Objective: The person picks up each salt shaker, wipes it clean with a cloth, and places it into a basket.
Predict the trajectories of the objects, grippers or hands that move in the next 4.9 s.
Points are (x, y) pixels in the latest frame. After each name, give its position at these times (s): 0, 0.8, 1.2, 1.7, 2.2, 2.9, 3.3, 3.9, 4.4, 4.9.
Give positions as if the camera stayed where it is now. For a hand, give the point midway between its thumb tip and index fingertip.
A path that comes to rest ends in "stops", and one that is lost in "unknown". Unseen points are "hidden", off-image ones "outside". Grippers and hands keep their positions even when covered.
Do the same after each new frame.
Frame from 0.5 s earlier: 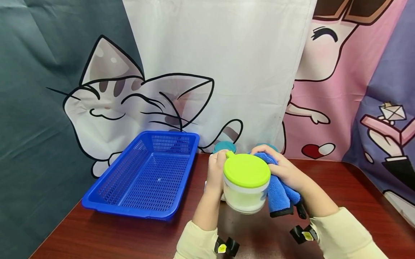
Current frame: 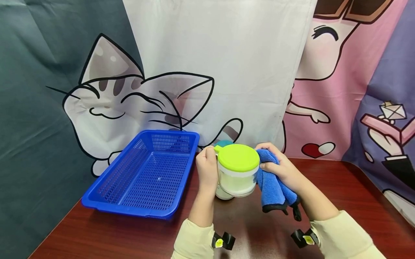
salt shaker with green lid: (237, 169) (239, 159) (256, 157) (257, 142) (251, 138) (252, 138) (251, 141) stops
blue cloth: (274, 184) (265, 181) (278, 173) (273, 161) (263, 166) (265, 164) (268, 167) (269, 167) (272, 164) (272, 164)
left hand: (212, 155) (215, 149) (236, 161) (247, 155) (250, 155) (249, 157) (241, 156) (237, 155) (235, 154) (232, 153)
right hand: (259, 157) (261, 150) (277, 142) (285, 136) (274, 140) (276, 139) (275, 133) (273, 136) (273, 133) (275, 131)

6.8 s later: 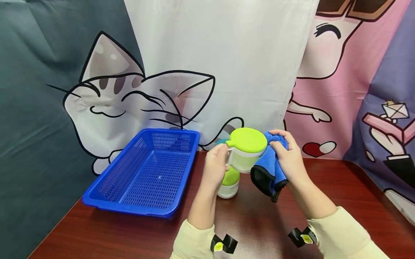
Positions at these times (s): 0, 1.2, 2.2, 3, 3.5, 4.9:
salt shaker with green lid: (246, 150) (249, 160) (245, 174) (247, 183) (245, 176) (254, 143)
blue cloth: (270, 170) (284, 170) (281, 177) (283, 183) (277, 180) (271, 156)
left hand: (227, 153) (223, 155) (225, 153) (235, 154) (227, 152) (252, 156)
right hand: (271, 135) (264, 138) (254, 147) (249, 154) (251, 148) (286, 133)

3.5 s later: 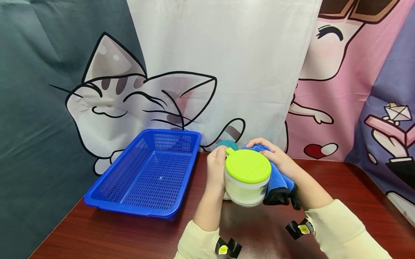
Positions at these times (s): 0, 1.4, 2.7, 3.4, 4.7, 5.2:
salt shaker with green lid: (247, 177) (256, 144) (261, 157) (261, 161) (253, 161) (261, 158)
blue cloth: (279, 181) (273, 157) (292, 146) (285, 155) (272, 157) (291, 152)
left hand: (229, 153) (254, 157) (239, 156) (249, 158) (245, 156) (242, 157)
right hand: (253, 150) (288, 134) (271, 118) (263, 132) (251, 133) (274, 128)

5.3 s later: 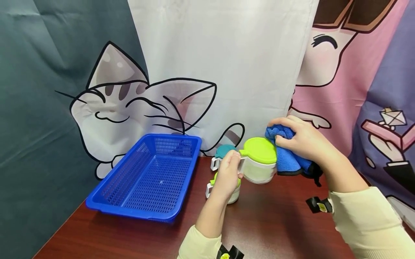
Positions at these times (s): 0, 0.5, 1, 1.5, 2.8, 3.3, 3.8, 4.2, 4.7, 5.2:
salt shaker with green lid: (259, 160) (250, 135) (197, 100) (165, 118) hidden hidden (156, 157) stops
blue cloth: (289, 155) (304, 143) (312, 156) (313, 161) (313, 164) (313, 164) (314, 166) (316, 166) (318, 168) (315, 170)
left hand: (241, 160) (227, 139) (175, 101) (151, 119) unknown
right hand: (274, 131) (303, 112) (313, 123) (315, 129) (315, 132) (316, 134) (317, 135) (320, 135) (321, 138) (322, 141)

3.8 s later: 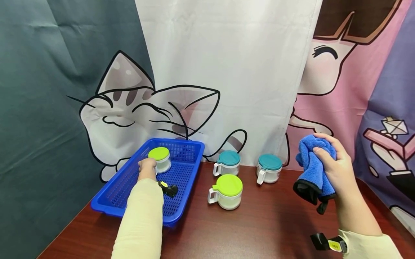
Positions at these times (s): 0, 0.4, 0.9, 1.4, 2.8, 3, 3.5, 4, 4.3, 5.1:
blue cloth: (314, 171) (317, 172) (318, 174) (316, 176) (314, 174) (317, 172) (316, 164) (304, 153) (295, 160) (293, 159)
salt shaker with teal lid: (269, 168) (269, 168) (269, 168) (269, 168) hidden (274, 158) (270, 146) (269, 160) (268, 165) (267, 167)
left hand: (144, 164) (144, 158) (186, 124) (256, 155) unknown
right hand: (317, 141) (320, 141) (322, 144) (322, 147) (320, 146) (322, 143) (315, 133) (294, 123) (278, 134) (274, 136)

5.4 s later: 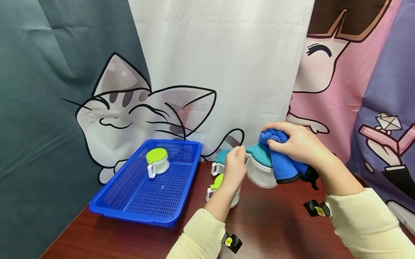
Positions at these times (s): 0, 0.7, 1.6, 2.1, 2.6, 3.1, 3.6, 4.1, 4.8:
blue cloth: (283, 159) (282, 159) (276, 160) (290, 155) (305, 153) (277, 154) (288, 151) (284, 150) (284, 151)
salt shaker with teal lid: (261, 167) (262, 168) (260, 170) (263, 164) (256, 144) (261, 140) (264, 143) (264, 140) (262, 143)
left hand: (244, 154) (245, 156) (247, 156) (241, 152) (235, 141) (248, 147) (254, 153) (261, 155) (256, 158)
right hand: (266, 136) (265, 135) (260, 136) (277, 130) (309, 123) (296, 135) (305, 131) (298, 138) (301, 135)

